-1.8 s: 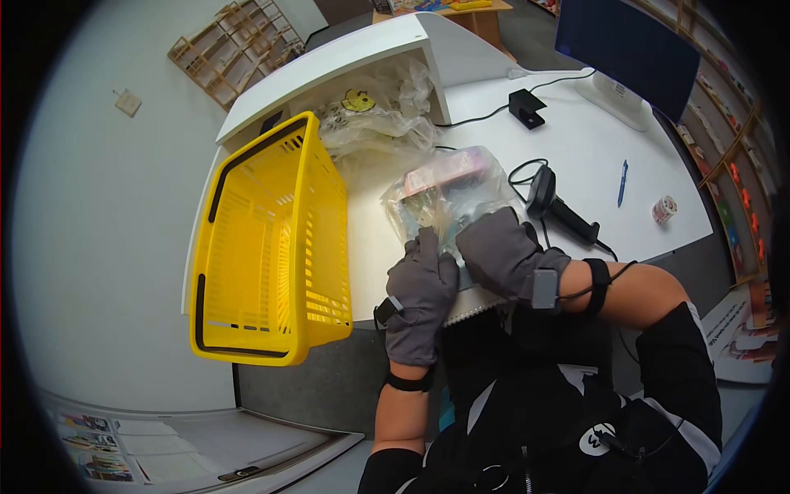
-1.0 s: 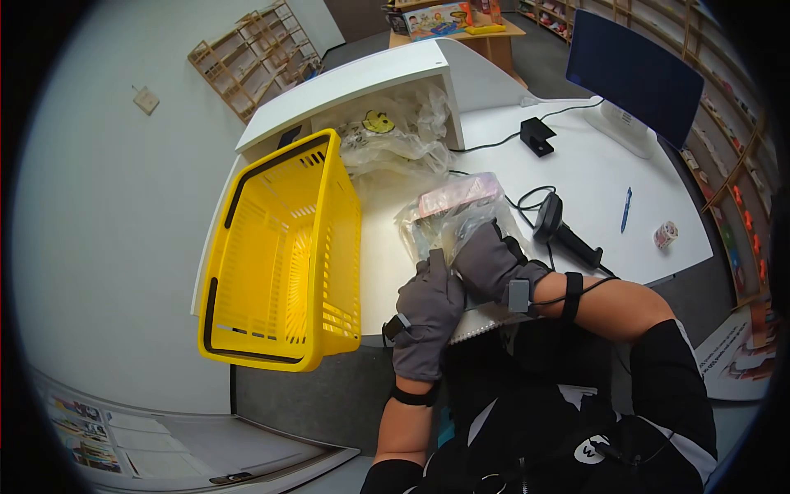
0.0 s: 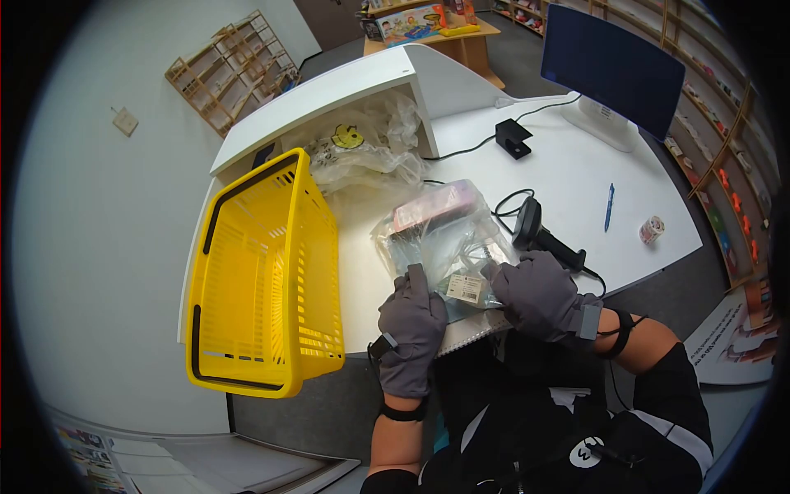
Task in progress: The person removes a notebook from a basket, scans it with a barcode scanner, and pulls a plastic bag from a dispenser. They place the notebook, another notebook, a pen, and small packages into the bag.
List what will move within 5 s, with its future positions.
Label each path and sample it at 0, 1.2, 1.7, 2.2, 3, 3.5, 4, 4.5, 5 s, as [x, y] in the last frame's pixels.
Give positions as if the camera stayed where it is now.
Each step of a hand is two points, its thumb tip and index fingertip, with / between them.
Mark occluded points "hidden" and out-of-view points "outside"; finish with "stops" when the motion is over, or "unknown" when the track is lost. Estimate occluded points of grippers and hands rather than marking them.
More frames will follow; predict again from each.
clear packet of pastel items: [469, 285] [469, 289] [471, 293] [483, 294] [617, 205] [600, 213] [607, 223] stops
right hand: [507, 301]/[493, 272] [504, 299]/[499, 281] [511, 310]/[494, 280] [525, 318]/[513, 294] [628, 232]/[635, 228] [607, 251]/[617, 234] [615, 263]/[629, 255] [490, 309]/[490, 291] [486, 297]/[476, 276]

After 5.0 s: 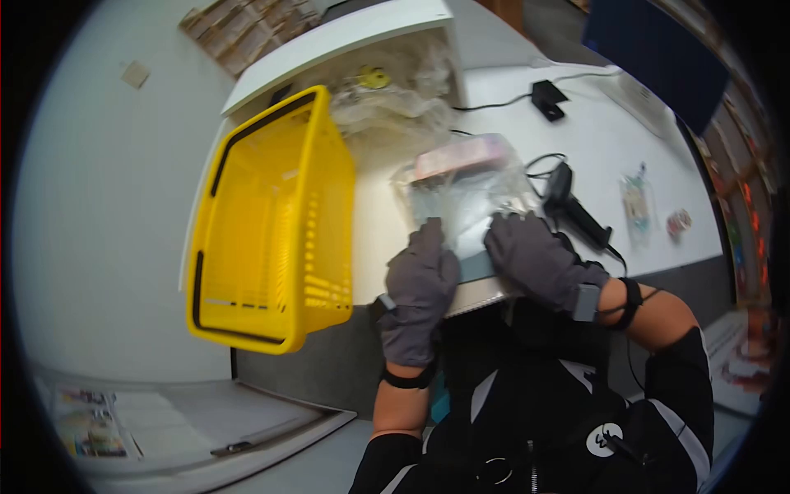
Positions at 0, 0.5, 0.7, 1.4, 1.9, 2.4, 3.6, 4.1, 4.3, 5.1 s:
blue-gray spiral notebook: [467, 230] [457, 228] [464, 228] [472, 223] [465, 214] stops
translucent plastic bag: [464, 191] [458, 193] [461, 192] [459, 187] [455, 179] stops
left hand: [445, 253]/[429, 221] [436, 265]/[426, 233] [432, 266]/[427, 232] [428, 261]/[421, 230] [431, 260]/[417, 230] [448, 266]/[419, 226] stops
right hand: [507, 259]/[500, 235] [507, 252]/[494, 231] [505, 235]/[496, 216] [503, 240]/[497, 230] [495, 244]/[480, 229] [495, 244]/[474, 224] [481, 239]/[472, 215] stops

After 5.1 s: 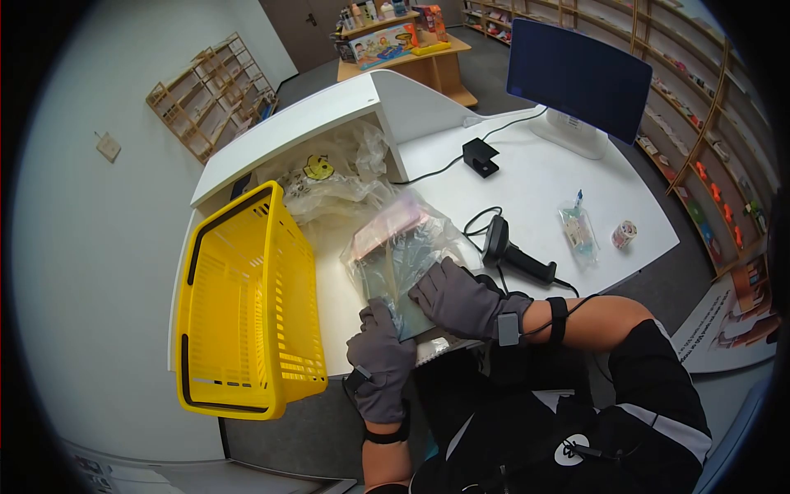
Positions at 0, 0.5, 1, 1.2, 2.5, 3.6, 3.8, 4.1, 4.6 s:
blue-gray spiral notebook: [402, 282] [403, 283] [409, 288] [415, 302] [632, 176] [657, 241] [657, 238] [643, 233] [649, 232]
translucent plastic bag: [400, 249] [399, 250] [400, 249] [401, 250] [415, 257] [419, 256] [416, 258] stops
left hand: [402, 333]/[374, 301] [401, 342]/[378, 302] [393, 345]/[370, 303] [395, 343]/[366, 302] [390, 344]/[375, 309] stops
right hand: [429, 302]/[419, 283] [431, 300]/[422, 278] [443, 297]/[429, 277] [457, 299]/[440, 283] [671, 228]/[674, 199] [680, 284]/[684, 254] [680, 282]/[681, 251] [668, 274]/[668, 243] [677, 275]/[679, 244]

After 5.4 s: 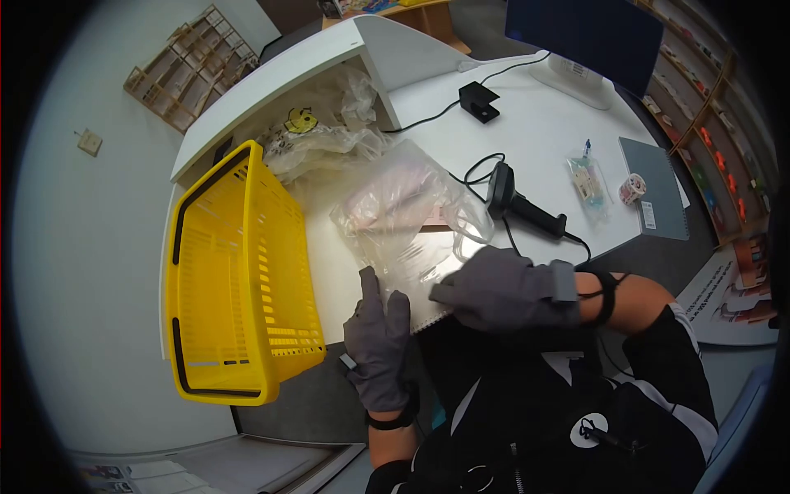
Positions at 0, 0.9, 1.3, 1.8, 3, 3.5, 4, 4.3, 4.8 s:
flat pink package: [395, 205] [377, 201] [382, 198] [428, 256] [437, 277] [429, 274] [420, 274] [420, 272] [437, 272]
translucent plastic bag: [406, 216] [386, 211] [387, 210] [394, 217] [413, 214] [408, 212] [403, 210] [401, 209] [398, 215]
left hand: [398, 294]/[368, 272] [403, 300]/[373, 278] [403, 299]/[374, 278] [418, 306]/[370, 277] [409, 303]/[370, 274] stops
right hand: [458, 312]/[445, 296] [393, 205]/[397, 198] [397, 211]/[386, 199] [450, 260]/[442, 236] [460, 267]/[460, 250] [453, 263]/[452, 247] [448, 263]/[451, 250] [443, 263]/[447, 253] [459, 267]/[464, 257]

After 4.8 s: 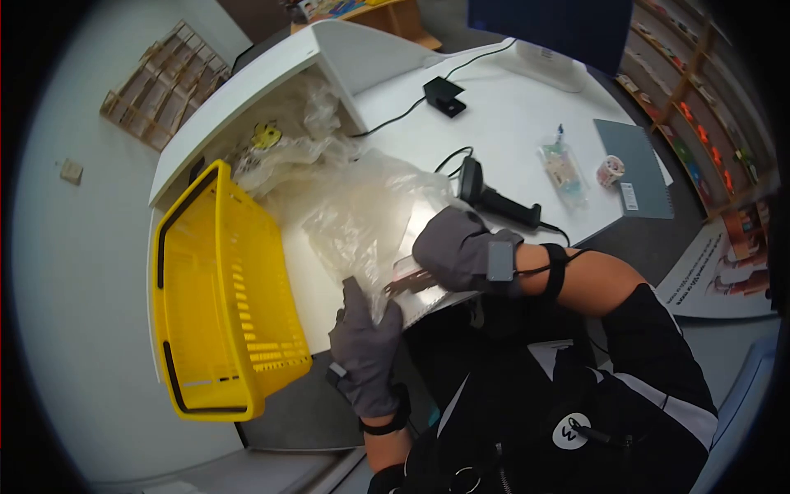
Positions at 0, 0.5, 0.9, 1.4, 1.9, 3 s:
flat pink package: [413, 273] [415, 266] [458, 280] [624, 139] [617, 149] [620, 156]
right hand: [434, 267]/[439, 256] [435, 256]/[438, 244] [489, 277]/[458, 252] [638, 152]/[642, 149] [630, 159]/[634, 164] [627, 176]/[636, 169]

